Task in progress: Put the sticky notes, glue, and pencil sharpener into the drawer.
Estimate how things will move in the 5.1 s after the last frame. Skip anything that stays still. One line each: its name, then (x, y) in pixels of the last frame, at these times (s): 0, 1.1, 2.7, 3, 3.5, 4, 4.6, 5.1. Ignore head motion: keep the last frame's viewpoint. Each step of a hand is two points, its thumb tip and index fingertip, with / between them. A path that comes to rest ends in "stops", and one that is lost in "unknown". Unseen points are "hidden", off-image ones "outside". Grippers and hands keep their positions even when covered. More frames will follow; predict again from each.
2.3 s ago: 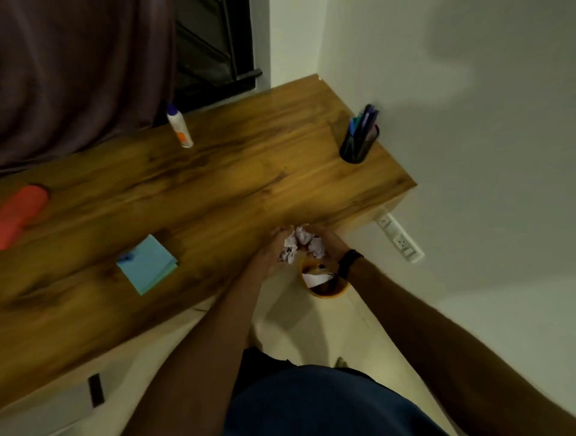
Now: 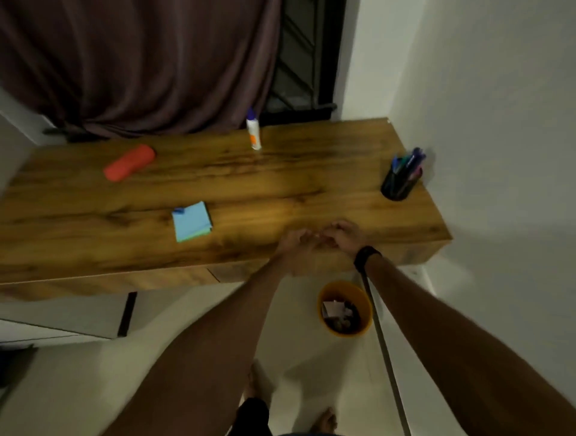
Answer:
blue sticky note pad: (192, 222) (192, 222) (192, 222) (192, 222) (192, 222) (192, 222) (221, 198) (222, 209)
small blue pencil sharpener: (179, 211) (179, 211) (216, 174) (222, 172) (254, 197) (258, 199) stops
white glue bottle with blue cap: (254, 131) (254, 131) (249, 136) (255, 152) (275, 173) (275, 179) stops
left hand: (316, 238)/(315, 241) (201, 218)/(186, 213) (227, 173)/(224, 174) (232, 171)/(229, 173) (260, 199)/(259, 196) (252, 203)/(245, 187) (215, 202)/(204, 203) (216, 221)/(212, 223)
right hand: (326, 233)/(328, 235) (211, 199)/(224, 196) (241, 131)/(254, 127) (249, 144)/(257, 149) (266, 170)/(277, 169) (263, 188)/(273, 186) (253, 210)/(266, 206) (228, 215)/(235, 213)

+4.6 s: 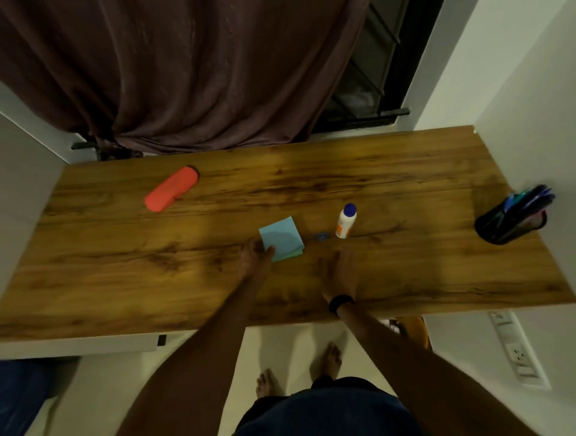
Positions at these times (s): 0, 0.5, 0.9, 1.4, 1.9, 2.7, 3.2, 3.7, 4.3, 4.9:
blue sticky note pad: (282, 239) (281, 249) (276, 264) stops
wooden drawer: hidden hidden hidden (411, 313) (411, 313) (411, 313) (410, 313) (410, 344) (427, 364) (428, 378)
left hand: (277, 246)/(260, 242) (274, 261)/(267, 261) (268, 279)/(265, 273) (286, 309)/(281, 314) (318, 342)/(316, 338) (351, 354)/(349, 346) (306, 332)/(320, 324) (299, 380)/(321, 371) (328, 406)/(313, 388) (327, 396)/(307, 371)
right hand: (324, 257)/(335, 249) (290, 259)/(297, 254) (288, 282)/(295, 270) (301, 313)/(303, 319) (351, 329)/(345, 326) (346, 337)/(346, 325) unknown

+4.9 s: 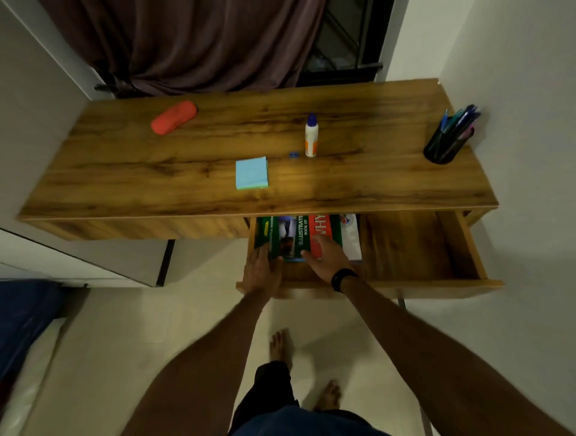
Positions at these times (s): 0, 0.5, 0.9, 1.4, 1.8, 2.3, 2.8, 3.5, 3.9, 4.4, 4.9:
blue sticky note pad: (252, 173) (252, 172) (257, 176) (345, 212) (418, 253) (421, 262) (442, 257) stops
white glue bottle with blue cap: (311, 137) (311, 137) (311, 137) (311, 137) (311, 137) (311, 137) (311, 137) (311, 137) (310, 135) (367, 196) (401, 255)
left hand: (279, 258)/(267, 244) (249, 174)/(232, 176) unknown
right hand: (302, 252)/(310, 240) (264, 177)/(273, 175) (262, 174)/(271, 176) (346, 218)/(348, 211) (428, 244)/(433, 245) (425, 267)/(435, 240) (409, 241)/(408, 231) (322, 165)/(332, 148) (302, 132)/(312, 126) (362, 179)/(365, 184) (394, 241)/(408, 236)

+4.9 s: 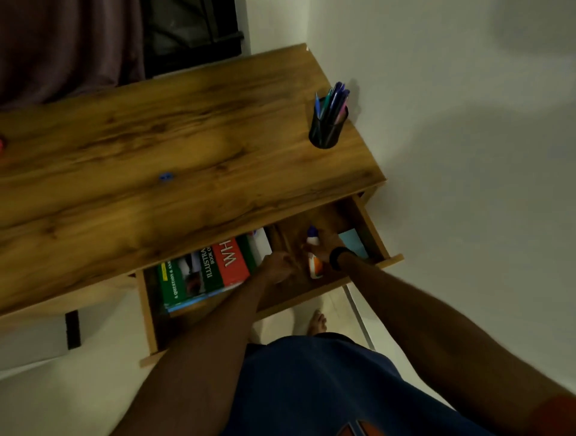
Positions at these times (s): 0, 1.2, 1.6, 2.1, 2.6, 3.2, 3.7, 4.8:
small blue pencil sharpener: (166, 177) (166, 177) (166, 177) (180, 190) (197, 204) (312, 247) hidden hidden
left hand: (299, 269)/(294, 265) (246, 227)/(246, 225) (185, 214)/(179, 205) (170, 221)/(150, 196) (197, 226)/(178, 204) (277, 258)/(264, 232) (283, 281)/(275, 269) (257, 306)/(248, 291)
right hand: (302, 245)/(314, 231) (249, 225)/(242, 206) (200, 204)/(199, 188) (167, 194)/(153, 172) (196, 212)/(201, 197) (308, 250)/(306, 247) (307, 272)/(306, 263) (275, 292)/(277, 294)

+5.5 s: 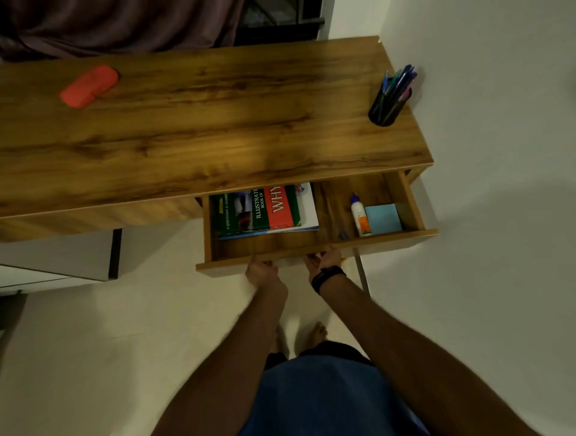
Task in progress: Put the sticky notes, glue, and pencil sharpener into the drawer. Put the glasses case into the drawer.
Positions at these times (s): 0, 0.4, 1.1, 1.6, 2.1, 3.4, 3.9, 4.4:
wooden drawer: (313, 223) (312, 210) (316, 195) stops
left hand: (264, 259)/(270, 255) (253, 226)/(270, 225) (237, 165)/(262, 178) (268, 165)/(268, 179) (229, 171)/(224, 173) (80, 150)/(76, 154) (37, 134)/(30, 122) (54, 160)/(46, 138)
right hand: (326, 241)/(316, 236) (319, 226)/(312, 224) (314, 161)/(298, 175) (281, 175)/(278, 181) (230, 179)/(236, 174) (79, 137)/(95, 135) (59, 111)/(60, 83) (91, 97)/(81, 81)

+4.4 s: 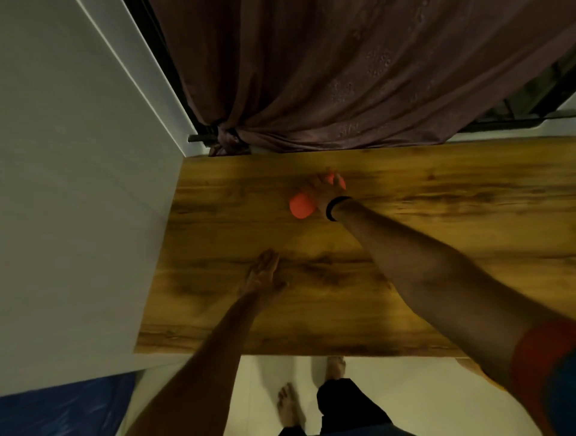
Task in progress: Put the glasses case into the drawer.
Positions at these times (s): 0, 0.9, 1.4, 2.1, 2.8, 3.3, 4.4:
red glasses case: (316, 195) (319, 287) (319, 287) (319, 287) (319, 287) (319, 287) (335, 354)
wooden drawer: (297, 348) (297, 348) (297, 348) (297, 348) (311, 395) (308, 424) (308, 424)
left hand: (286, 281)/(273, 250) (284, 348)/(271, 311) (272, 409)/(251, 377) (250, 357)/(269, 356) outside outside/(278, 422) (316, 359)/(310, 329)
right hand: (317, 204)/(305, 184) (324, 325)/(334, 295) (318, 381)/(315, 375) (304, 357)/(304, 349) outside outside/(308, 420) (348, 381)/(348, 340)

